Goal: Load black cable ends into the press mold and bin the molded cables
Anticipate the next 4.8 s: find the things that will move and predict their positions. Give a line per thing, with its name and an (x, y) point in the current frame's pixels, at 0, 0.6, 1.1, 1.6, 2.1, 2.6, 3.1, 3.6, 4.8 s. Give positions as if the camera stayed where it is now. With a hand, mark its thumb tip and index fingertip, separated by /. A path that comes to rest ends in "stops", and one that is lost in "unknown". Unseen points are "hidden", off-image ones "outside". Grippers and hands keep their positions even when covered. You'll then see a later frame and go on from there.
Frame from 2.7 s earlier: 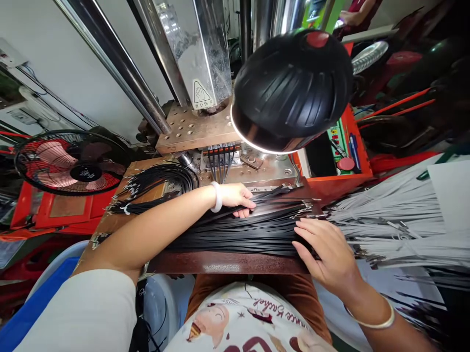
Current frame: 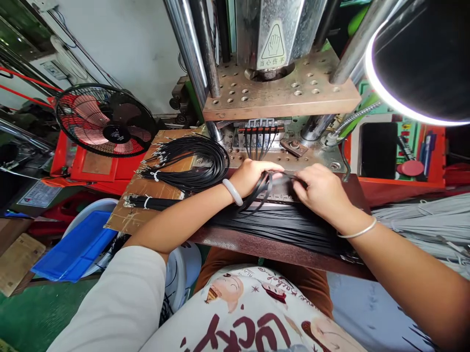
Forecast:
slotted metal mold bar: (277, 198) (283, 192) (283, 192) (286, 192) (282, 185) (273, 188) (280, 181) (285, 178) (286, 187)
small bunch of black cables: (263, 188) (279, 210) (283, 214) (288, 220) (280, 219) (277, 221) (281, 214) (284, 213) (283, 222)
left hand: (276, 177)/(282, 175) (275, 191)/(283, 193) (275, 193)/(283, 196) (275, 197)/(281, 200) (266, 191)/(274, 196) (265, 189)/(271, 194) (267, 184)/(272, 187) (269, 186)/(274, 188) (266, 193)/(266, 196)
right hand: (293, 184)/(292, 186) (291, 193)/(289, 200) (317, 182)/(312, 173) (307, 188)/(304, 186) (303, 195)/(293, 198) (299, 204)/(289, 200) (333, 210)/(331, 205) (315, 180)/(310, 179) (293, 199)/(293, 199)

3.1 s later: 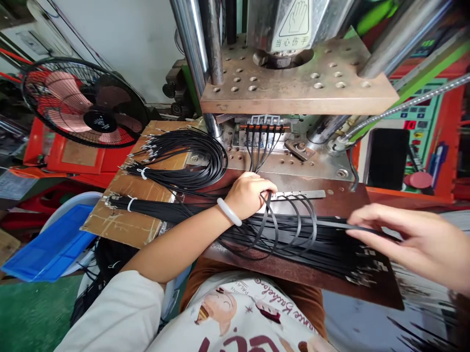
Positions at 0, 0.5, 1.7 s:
left hand: (269, 189)/(274, 194) (272, 193)/(277, 194) (268, 200)/(267, 203)
right hand: (344, 226)/(341, 219) (325, 189)/(319, 188) (296, 207)/(296, 207)

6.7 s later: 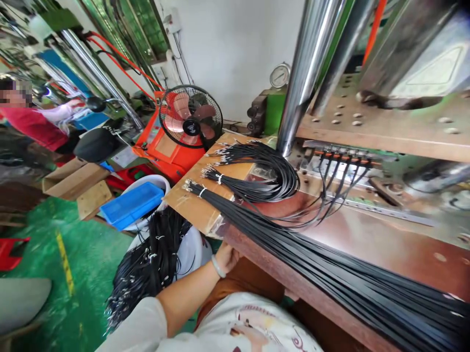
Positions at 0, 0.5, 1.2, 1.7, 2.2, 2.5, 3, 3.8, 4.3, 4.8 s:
slotted metal mold bar: (386, 212) (386, 212) (386, 212) (400, 211) (422, 232) (428, 234) (428, 234) (428, 234) (428, 234) (355, 225)
small bunch of black cables: hidden hidden hidden hidden hidden (400, 252) (390, 261) (454, 260) (418, 258) (344, 201)
left hand: (241, 241)/(241, 232) (242, 241)/(241, 233) (271, 313)/(302, 326) (350, 318)/(371, 268) (344, 267)/(338, 246) (360, 257)/(348, 249) (347, 259)/(343, 247) (428, 275)/(398, 267) (432, 243)/(445, 233) (409, 194)/(398, 196)

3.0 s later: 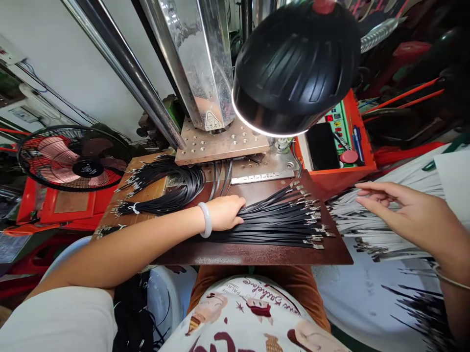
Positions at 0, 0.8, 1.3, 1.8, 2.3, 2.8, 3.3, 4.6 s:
slotted metal mold bar: (262, 177) (262, 177) (262, 177) (245, 189) (245, 208) hidden hidden (251, 206)
small bunch of black cables: (261, 202) (272, 187) (261, 195) (218, 181) (231, 192) (244, 223) (242, 231) (246, 229)
left hand: (242, 217)/(240, 210) (267, 202)/(258, 206) (255, 185)/(261, 174) (238, 160)/(241, 163) (245, 178)/(250, 174) (235, 200)/(244, 201) (232, 204)/(239, 205) (230, 207)/(236, 210)
right hand: (355, 198)/(356, 190) (349, 192)/(348, 184) (282, 182)/(268, 178) (258, 190)/(254, 186) (245, 187)/(248, 194) (248, 206)/(247, 213) (249, 210)/(244, 213) (274, 199)/(272, 193)

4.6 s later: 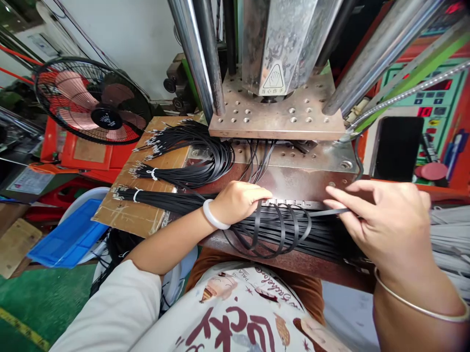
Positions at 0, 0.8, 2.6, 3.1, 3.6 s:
slotted metal mold bar: hidden hidden (262, 115) (271, 137) (280, 159)
slotted metal mold bar: (290, 203) (274, 202) (292, 202) stops
small bunch of black cables: (257, 162) (257, 162) (257, 162) (257, 162) (278, 180)
small bunch of black cables: (279, 229) (283, 232) (296, 229) stops
left hand: (266, 199)/(269, 203) (231, 170)/(236, 161) (232, 140)/(240, 124) unknown
right hand: (326, 204)/(323, 195) (310, 210)/(298, 210) (304, 146)/(299, 145) unknown

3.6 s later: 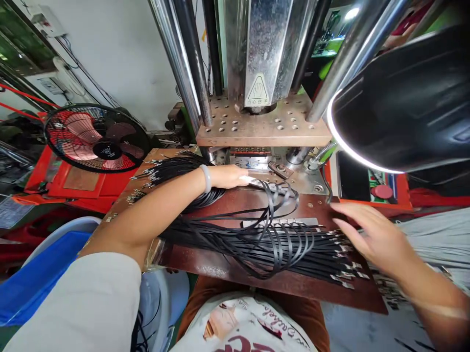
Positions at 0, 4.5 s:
left hand: (245, 181)/(241, 180) (219, 248)/(213, 218)
right hand: (324, 215)/(316, 193) (141, 224)/(139, 221)

